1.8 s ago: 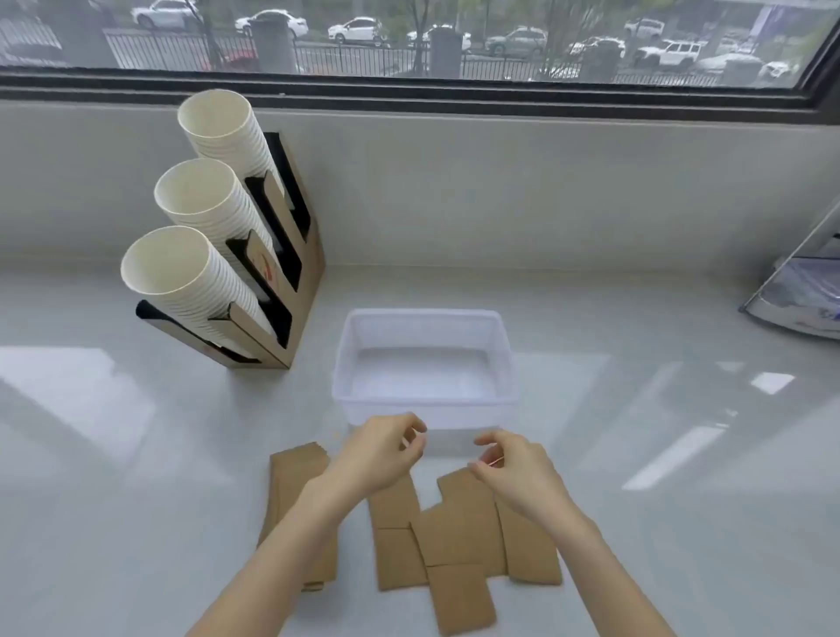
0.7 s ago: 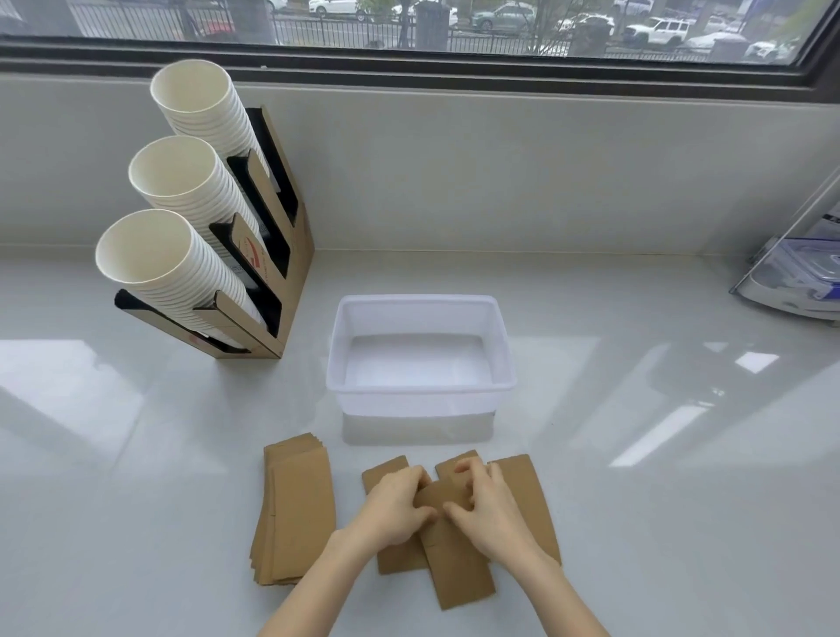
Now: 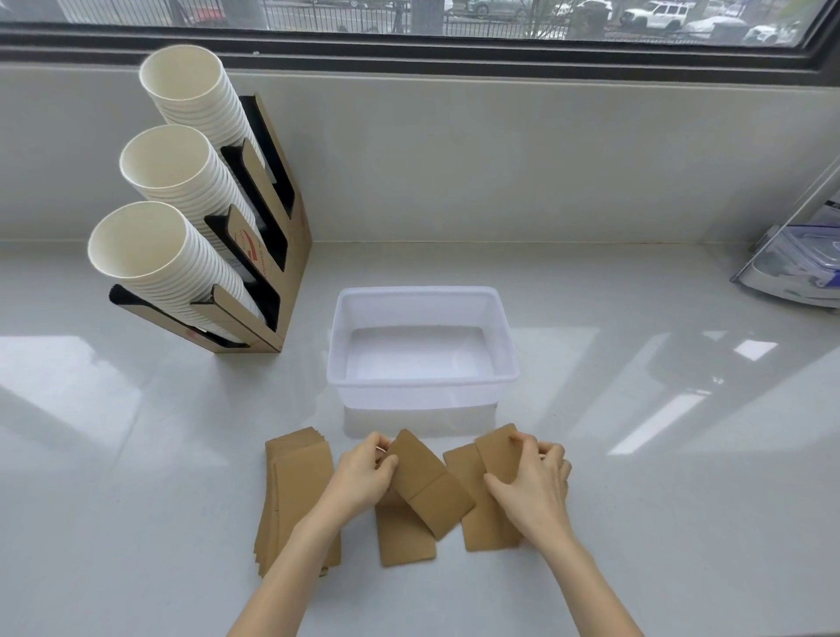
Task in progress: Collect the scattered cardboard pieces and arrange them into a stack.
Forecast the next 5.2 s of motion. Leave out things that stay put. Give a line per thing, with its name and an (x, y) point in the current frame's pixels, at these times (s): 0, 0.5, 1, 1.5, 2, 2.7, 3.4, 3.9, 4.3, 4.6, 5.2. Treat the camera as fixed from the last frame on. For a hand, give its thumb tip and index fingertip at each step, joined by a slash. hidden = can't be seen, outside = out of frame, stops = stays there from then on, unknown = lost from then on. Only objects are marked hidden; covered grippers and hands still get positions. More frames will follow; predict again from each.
brown cardboard sleeve: (429, 483) (398, 477) hidden hidden hidden hidden hidden hidden hidden hidden hidden
brown cardboard sleeve: (509, 468) (424, 461) (403, 461) (392, 458) (371, 450) hidden hidden hidden hidden hidden hidden
brown cardboard sleeve: (480, 498) (480, 498) (474, 499) (485, 475) (400, 468) (319, 442) (302, 441) hidden hidden hidden hidden
brown cardboard sleeve: (403, 517) (403, 517) (403, 517) (403, 517) (403, 517) (399, 508) (422, 451) (364, 441) (387, 438) (435, 450) (447, 471)
left hand: (394, 452)/(398, 456) (391, 435)/(400, 447) (373, 445)/(373, 439) (360, 442)/(361, 437) (369, 431)/(386, 445) (296, 427)/(294, 422) (281, 424)/(281, 422) (340, 420)/(343, 420) (364, 430)/(360, 420) (408, 448)/(408, 438) (426, 486)/(404, 440)
right hand: (490, 468)/(512, 428) (412, 483)/(406, 428) (450, 466)/(481, 433) (470, 478)/(500, 439) (408, 481)/(407, 412) (384, 492)/(421, 450) (409, 469)/(428, 410) (387, 463)/(364, 399) (412, 443)/(425, 387) (464, 451)/(457, 411) (475, 479)/(465, 440)

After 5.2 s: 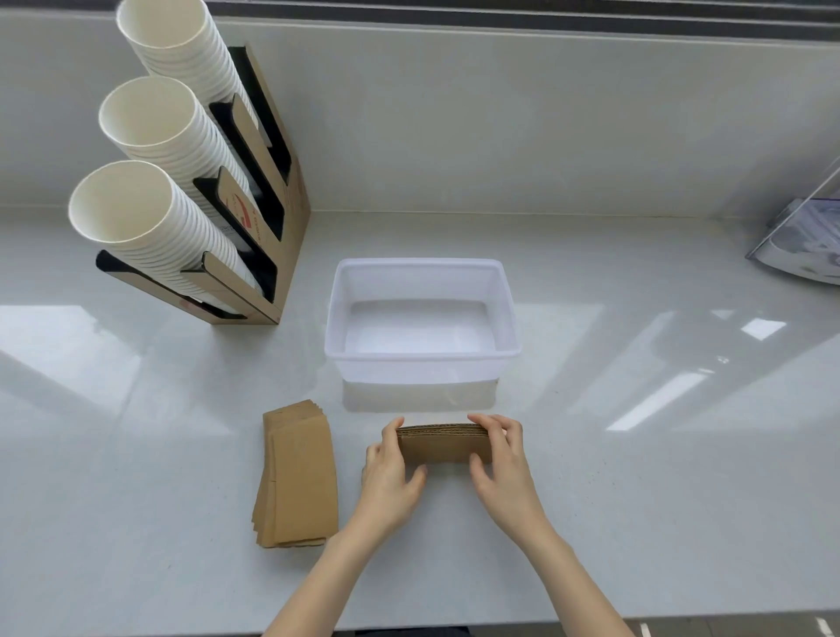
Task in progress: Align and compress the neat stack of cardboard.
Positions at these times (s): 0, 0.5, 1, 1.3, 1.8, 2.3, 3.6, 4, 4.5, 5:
brown cardboard sleeve: (445, 445) (438, 445) (441, 441) (410, 427) (335, 436) (299, 472) (311, 464) (323, 476) (356, 471) hidden
stack of brown cardboard sleeves: (298, 475) (298, 475) (298, 475) (298, 475) (298, 475) (298, 475) (300, 473) (315, 478) (352, 446) (387, 437)
left hand: (424, 459)/(403, 414) (406, 451)/(408, 435) (408, 443)/(409, 435) (384, 402)/(387, 394) (313, 399)/(314, 375) (287, 429)/(270, 396) (300, 438)/(272, 428) (316, 454)/(300, 440) (354, 465)/(344, 407) (401, 489)/(389, 422)
right hand: (474, 453)/(464, 414) (471, 446)/(454, 418) (471, 439)/(458, 417) (438, 432)/(427, 421) (354, 425)/(351, 422) (316, 462)/(327, 446) (324, 461)/(323, 454) (334, 473)/(334, 451) (375, 467)/(370, 411) (389, 484)/(407, 405)

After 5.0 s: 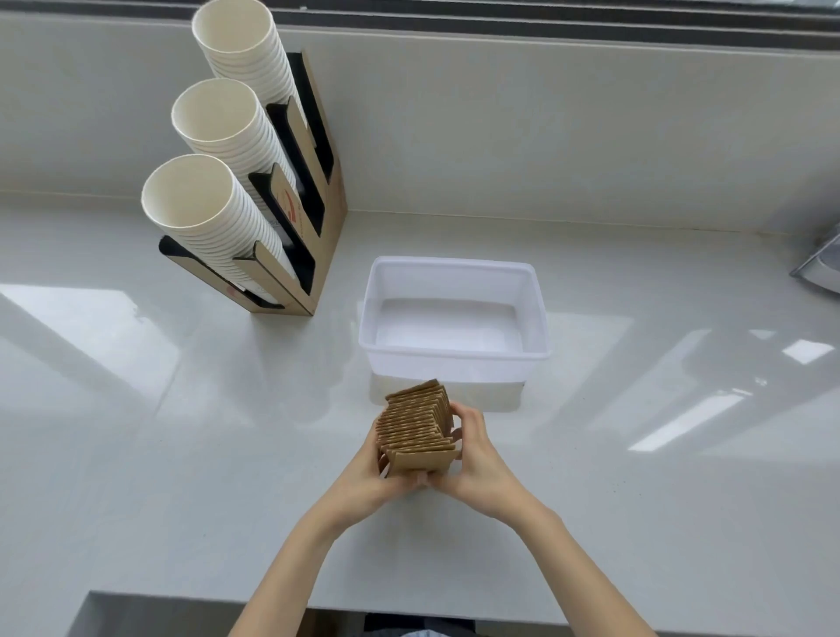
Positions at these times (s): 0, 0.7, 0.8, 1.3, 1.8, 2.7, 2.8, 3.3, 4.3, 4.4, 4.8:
stack of brown cardboard sleeves: (417, 428) (416, 425) (413, 426) (414, 428) (388, 444) (398, 447) (399, 445) (415, 438) (414, 439) (417, 438) (413, 406)
left hand: (428, 480)/(418, 415) (427, 461)/(395, 379) (422, 460)/(391, 380) (418, 467)/(390, 396) (378, 485)/(352, 418) (382, 489)/(351, 403) (380, 486)/(357, 403) (402, 476)/(389, 409) (405, 477)/(388, 414) (405, 477)/(389, 415) (395, 409)/(379, 354)
right hand: (415, 475)/(435, 401) (405, 474)/(427, 394) (406, 475)/(423, 396) (435, 460)/(425, 380) (406, 472)/(406, 388) (425, 478)/(440, 399) (430, 477)/(435, 402) (445, 469)/(453, 401) (434, 463)/(442, 400) (435, 462)/(444, 398) (430, 425)/(445, 368)

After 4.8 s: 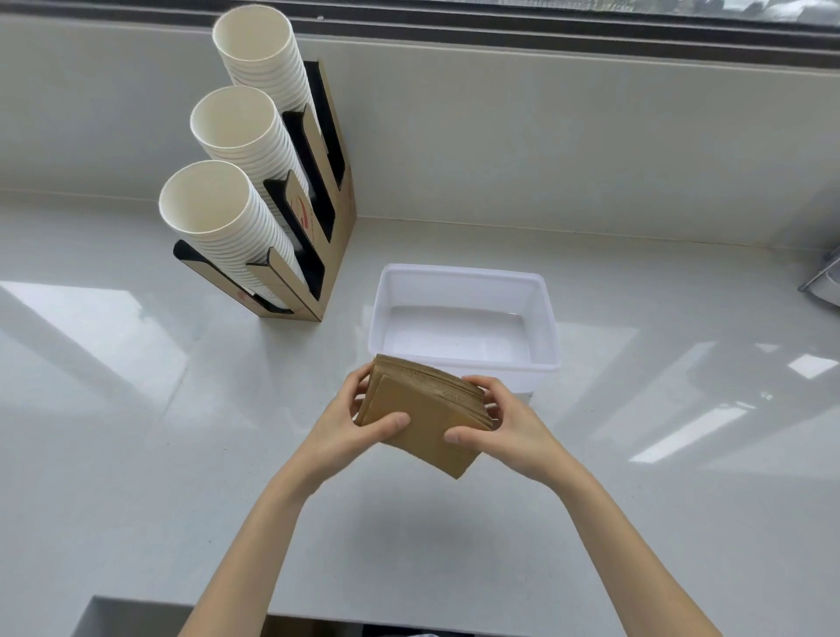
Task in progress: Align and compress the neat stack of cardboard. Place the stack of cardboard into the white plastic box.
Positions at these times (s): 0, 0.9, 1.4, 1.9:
stack of brown cardboard sleeves: (425, 415) (457, 296) (453, 325) (452, 334)
left hand: (407, 418)/(390, 361) (462, 271)/(452, 272) (458, 305)/(450, 306) (461, 312)/(440, 313)
right hand: (441, 434)/(455, 377) (469, 300)/(475, 313) (456, 323)/(456, 352) (458, 335)/(453, 348)

